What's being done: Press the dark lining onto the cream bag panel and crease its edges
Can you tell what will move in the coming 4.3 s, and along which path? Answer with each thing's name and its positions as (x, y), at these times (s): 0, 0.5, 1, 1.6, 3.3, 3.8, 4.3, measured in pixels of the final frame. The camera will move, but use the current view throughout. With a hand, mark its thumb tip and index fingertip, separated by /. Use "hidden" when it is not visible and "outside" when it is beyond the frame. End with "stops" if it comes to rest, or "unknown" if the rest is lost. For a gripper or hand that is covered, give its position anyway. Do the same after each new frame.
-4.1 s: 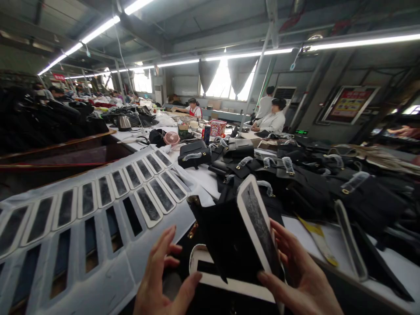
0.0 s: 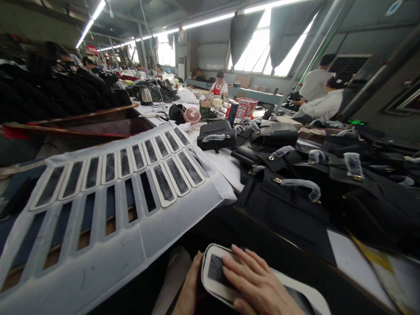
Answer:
cream panel with dark lining: (262, 287) (263, 287) (270, 294) (272, 293) (269, 292) (271, 292) (264, 291)
right hand: (235, 303)/(221, 271) (226, 307)/(215, 268) outside/(221, 265) (237, 288)/(225, 265) (236, 283)/(228, 264) (222, 303)/(224, 265) (225, 314)/(220, 264)

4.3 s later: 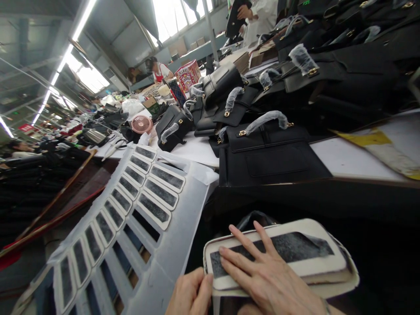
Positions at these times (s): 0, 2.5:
black handbag with cream base rim: (274, 271) (265, 264)
left hand: (214, 274)/(208, 301) (201, 260)/(223, 242)
right hand: (241, 312)/(219, 264) (234, 286)/(219, 264)

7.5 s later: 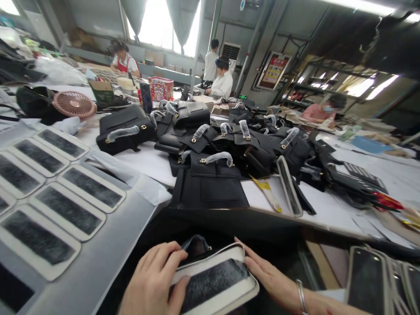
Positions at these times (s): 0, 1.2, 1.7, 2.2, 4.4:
black handbag with cream base rim: (203, 278) (201, 278) (210, 266) (212, 265) (194, 271)
cream panel with dark lining: (207, 284) (204, 283) (211, 276) (212, 274) (202, 281)
left hand: (181, 274)/(185, 258) (220, 292)/(215, 270) (239, 282)/(238, 267) (241, 276)/(243, 263) unknown
right hand: (244, 256)/(235, 239) (215, 209)/(217, 228) unknown

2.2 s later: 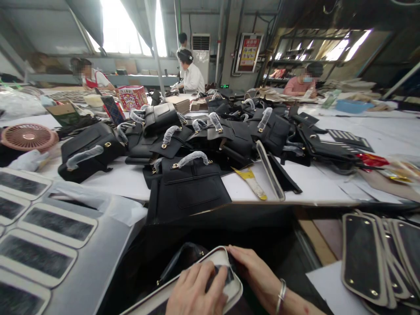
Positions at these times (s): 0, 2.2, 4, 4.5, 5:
black handbag with cream base rim: (187, 282) (185, 284) outside outside outside
cream panel with dark lining: (187, 293) (195, 293) outside outside outside
right hand: (226, 249)/(218, 257) (184, 245)/(193, 253) (129, 310)/(131, 314) outside outside

